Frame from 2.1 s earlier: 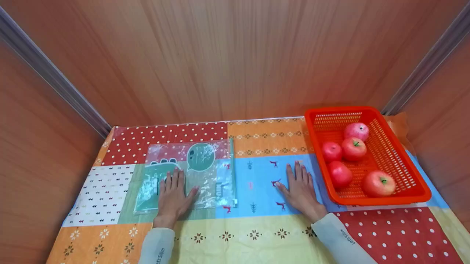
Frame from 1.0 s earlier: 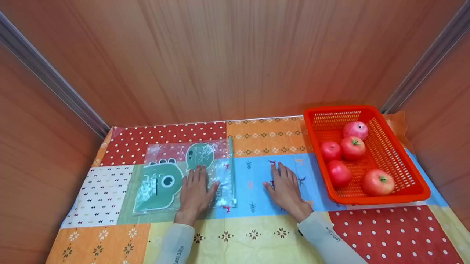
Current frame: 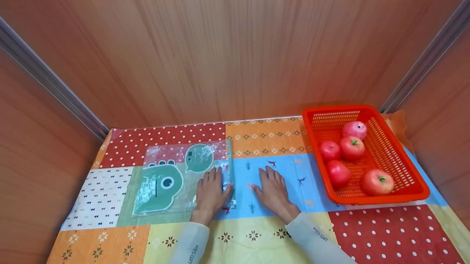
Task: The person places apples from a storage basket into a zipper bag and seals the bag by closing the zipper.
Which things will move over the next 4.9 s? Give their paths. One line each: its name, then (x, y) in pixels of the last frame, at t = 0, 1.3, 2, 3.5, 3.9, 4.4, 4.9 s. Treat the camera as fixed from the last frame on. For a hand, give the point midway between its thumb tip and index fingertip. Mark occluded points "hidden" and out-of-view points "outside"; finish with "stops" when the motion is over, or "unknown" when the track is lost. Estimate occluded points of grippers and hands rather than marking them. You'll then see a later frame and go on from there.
clear zipper bag with green dinosaur print: (187, 177) (187, 177) (186, 176) (199, 176) (200, 176) stops
left hand: (223, 176) (229, 178) (226, 177) (238, 180) (241, 179) (239, 177) (237, 175)
right hand: (253, 177) (245, 179) (243, 180) (243, 177) (244, 179) (245, 181) (248, 181)

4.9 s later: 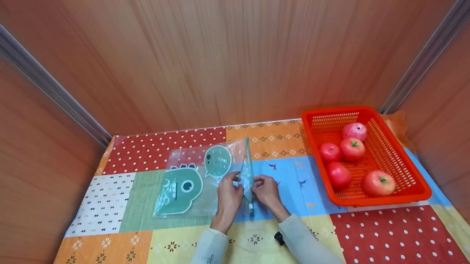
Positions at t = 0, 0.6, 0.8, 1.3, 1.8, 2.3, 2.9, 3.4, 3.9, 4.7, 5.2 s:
clear zipper bag with green dinosaur print: (203, 179) (206, 177) (208, 175) (212, 172) stops
right hand: (249, 185) (253, 184) (254, 182) (257, 180) (258, 177) (264, 169) (272, 166) (286, 163) (300, 161) (326, 164) (335, 167)

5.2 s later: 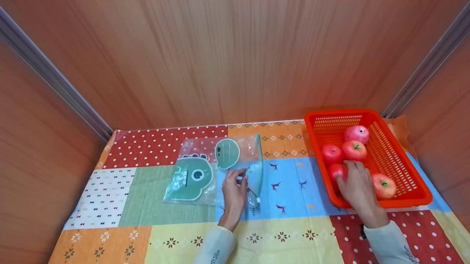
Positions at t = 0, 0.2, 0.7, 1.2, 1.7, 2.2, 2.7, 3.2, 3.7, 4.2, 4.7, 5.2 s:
red apple: (337, 174) (337, 174) (337, 174) (337, 174) (338, 178) (339, 179) (340, 176) (341, 171) (337, 166) (332, 162) (322, 161) (308, 164)
right hand: (337, 168) (339, 170) (339, 175) (339, 178) (338, 177) (336, 177) (338, 175) (339, 170) (336, 166) (329, 163) (318, 162) (304, 165)

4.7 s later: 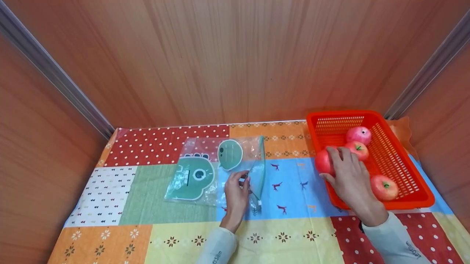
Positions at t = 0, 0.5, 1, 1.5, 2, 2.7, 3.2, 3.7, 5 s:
red apple: (325, 162) (311, 165) (295, 168) (276, 173) (266, 174) (258, 174) (256, 175) (255, 175) (251, 174)
right hand: (321, 163) (307, 166) (290, 170) (271, 175) (261, 176) (254, 177) (251, 177) (250, 176) (248, 176)

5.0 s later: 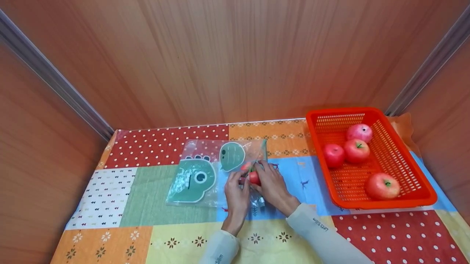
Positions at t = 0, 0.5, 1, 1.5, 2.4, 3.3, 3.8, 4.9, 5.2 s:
right hand: (248, 176) (253, 175) (267, 173) (287, 169) (331, 167) (358, 173) (369, 179) (373, 188) (374, 188)

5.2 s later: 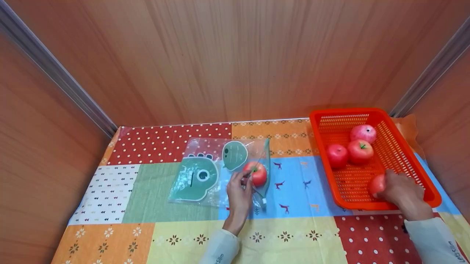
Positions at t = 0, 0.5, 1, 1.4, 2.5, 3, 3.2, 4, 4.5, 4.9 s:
large red-yellow apple: (380, 186) (380, 183) (377, 177) (372, 175) (360, 169) (353, 166) (351, 165) (328, 167) (309, 172) (298, 176)
right hand: (377, 189) (375, 185) (372, 180) (370, 177) (358, 170) (350, 167) (347, 167) (323, 168) (304, 173) (293, 177)

